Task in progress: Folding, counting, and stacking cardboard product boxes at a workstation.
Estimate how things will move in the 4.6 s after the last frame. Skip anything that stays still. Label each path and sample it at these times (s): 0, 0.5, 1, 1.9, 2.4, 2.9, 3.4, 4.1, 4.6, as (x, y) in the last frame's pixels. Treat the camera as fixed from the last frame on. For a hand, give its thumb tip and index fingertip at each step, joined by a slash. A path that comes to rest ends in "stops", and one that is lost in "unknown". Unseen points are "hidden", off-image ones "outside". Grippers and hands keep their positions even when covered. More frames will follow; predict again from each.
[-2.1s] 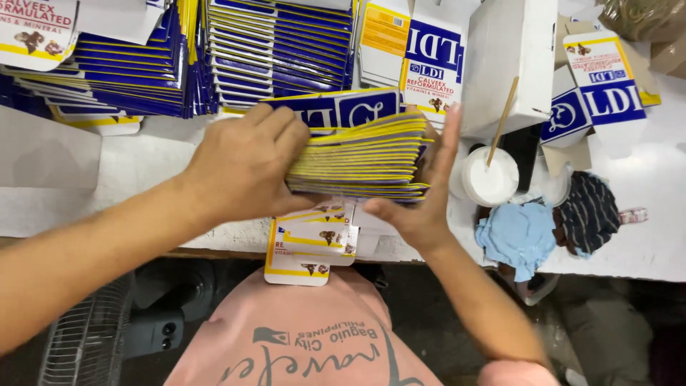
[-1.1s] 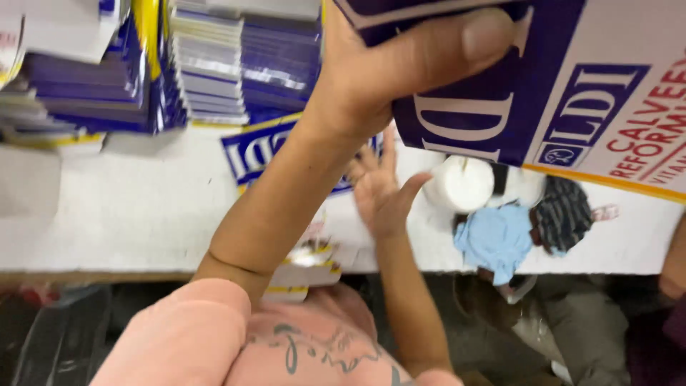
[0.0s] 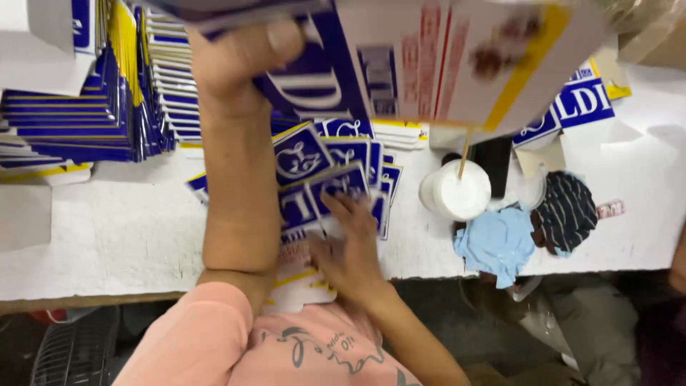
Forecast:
thick stack of folded blue-and-yellow LDI cartons: (397, 59) (314, 227) (321, 250) (377, 229) (411, 216) (394, 193) (413, 197) (284, 192) (262, 240)
smaller bunch of folded blue-and-yellow LDI cartons: (322, 204) (310, 169) stops
left hand: (278, 43)/(263, 10) (288, 254)/(260, 185) (311, 280)/(282, 215) (168, 249)/(263, 164) (390, 316)/(383, 174) (392, 190)/(367, 68) (260, 140)/(331, 146) (288, 255)/(216, 174) (251, 241)/(244, 199)
right hand: (313, 240)/(329, 199) (431, 216)/(418, 166) (392, 226)/(412, 200) (404, 184)/(424, 168) (428, 238)/(442, 229) (444, 249)/(456, 241) (415, 201)/(428, 191) (364, 182)/(379, 172) (394, 234)/(373, 195)

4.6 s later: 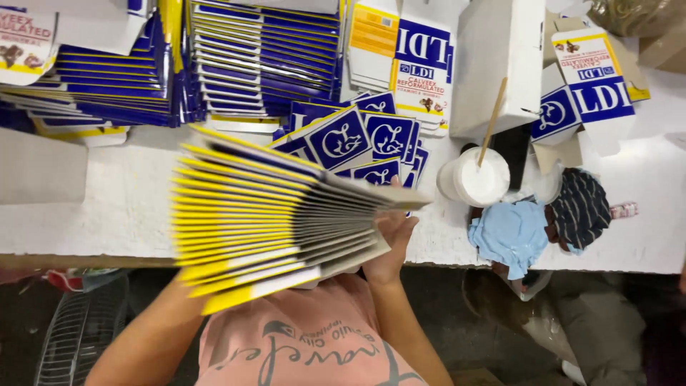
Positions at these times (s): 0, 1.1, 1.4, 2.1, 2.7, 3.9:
thick stack of folded blue-and-yellow LDI cartons: (289, 220) (325, 252) (321, 247) (175, 236) (215, 200) (353, 183)
scuffed off-white block: hidden outside (415, 11) (391, 119) (378, 157) (378, 157)
left hand: (280, 220)/(273, 178) (307, 236)/(295, 202) (306, 235)/(293, 203) (246, 213)/(232, 178) (168, 233)/(104, 162) (375, 181)/(363, 114)
right hand: (419, 220)/(396, 182) outside unknown

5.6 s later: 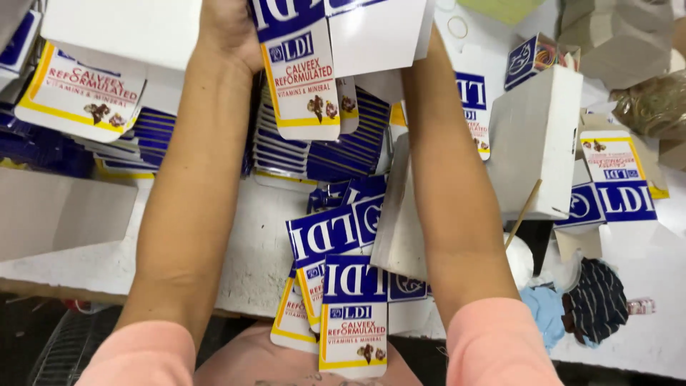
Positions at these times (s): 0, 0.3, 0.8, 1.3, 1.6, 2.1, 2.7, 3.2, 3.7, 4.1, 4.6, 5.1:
thick stack of folded blue-and-yellow LDI cartons: hidden (321, 60) (328, 80) (324, 103) (321, 135) stops
smaller bunch of folded blue-and-yellow LDI cartons: (343, 279) (343, 279) (343, 279) (343, 279) (343, 279) (343, 279) (343, 279) (343, 279) (343, 279) (343, 279) (343, 279) (401, 320)
scuffed off-white block: (402, 214) (402, 214) (402, 214) (402, 214) (402, 214) (402, 214) (422, 228) (457, 174) (511, 9) (487, 53) (482, 74) (482, 74)
clean white rectangular box: (413, 48) (429, 53) (410, 46) (385, 19) (357, 25) (375, 34) (363, 58) stops
right hand: outside (462, 26)/(433, 8) (413, 5)/outside (329, 35)/outside (349, 30)/outside (410, 87)/(453, 41) (380, 292)/(455, 257) (509, 186)/(536, 176) outside (516, 8)/(538, 13) unknown

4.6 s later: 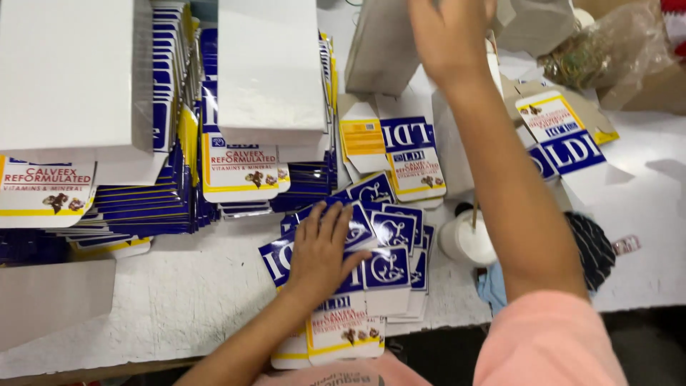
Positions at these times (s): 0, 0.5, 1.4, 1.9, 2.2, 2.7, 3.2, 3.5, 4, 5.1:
smaller bunch of folded blue-and-yellow LDI cartons: (345, 270) (344, 287) (312, 307) (284, 223) (340, 293) (340, 248) (314, 224) (324, 237) (291, 263) (343, 237)
left hand: (371, 254)/(345, 203) (380, 281)/(356, 208) (300, 318)/(328, 282) (269, 277)/(260, 230) (269, 251)/(287, 226) (329, 300)/(297, 213) (311, 266)/(297, 232) (315, 289)/(278, 219) (252, 301)/(264, 240) (341, 293)/(284, 228)

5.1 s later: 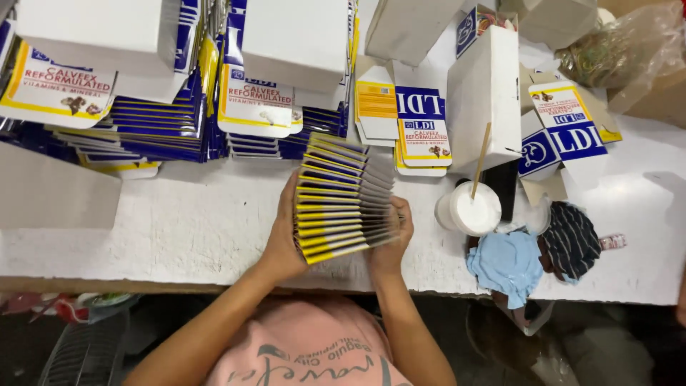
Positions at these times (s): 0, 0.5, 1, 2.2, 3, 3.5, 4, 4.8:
smaller bunch of folded blue-and-yellow LDI cartons: (345, 200) (385, 210) (373, 200) (362, 218) (398, 172) (402, 174) (419, 184) (329, 221)
left hand: (339, 245)/(296, 174) (332, 222)/(336, 187) (325, 204)/(347, 179) (359, 250)/(348, 202) (355, 220)/(318, 149) (373, 187)/(364, 113) (360, 210)/(349, 152) (333, 222)/(321, 182)
right hand: (388, 211)/(382, 204) (348, 271)/(470, 170) (388, 214)/(442, 150) (343, 254)/(367, 173) (409, 170)/(395, 175) (427, 185)/(414, 189) (430, 184)/(419, 189) (370, 184)/(381, 160)

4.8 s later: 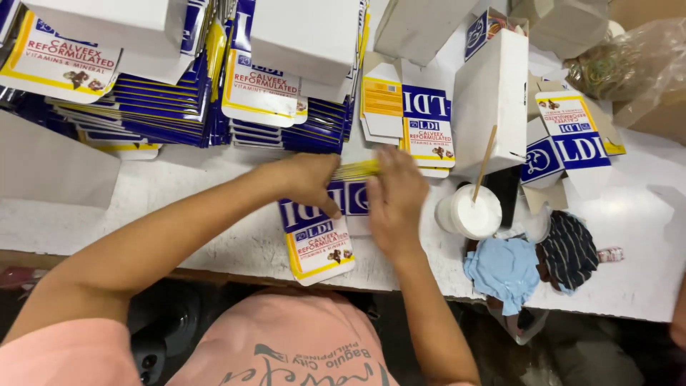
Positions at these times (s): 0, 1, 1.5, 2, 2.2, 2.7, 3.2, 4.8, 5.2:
smaller bunch of folded blue-and-yellow LDI cartons: (332, 214) (342, 236) (337, 215) (367, 183) (375, 166) (362, 181) (310, 177) (307, 81) (307, 81)
clean white rectangular box: (303, 34) (303, 34) (303, 34) (303, 34) (303, 34) (303, 34) (334, 28) hidden (295, 16)
left hand: (336, 216)/(328, 174) (344, 239)/(328, 185) (341, 253)/(324, 189) (331, 209)/(318, 178) (314, 182)/(311, 166) (325, 78)/(290, 31) (374, 21)/(339, 1) unknown
right hand: (378, 180)/(391, 156) (375, 223)/(416, 188) (348, 240)/(346, 142) (398, 218)/(502, 164) (404, 198)/(413, 163) (412, 189)/(449, 154) (360, 161)/(386, 124) (389, 72)/(415, 56) (428, 118)/(482, 79)

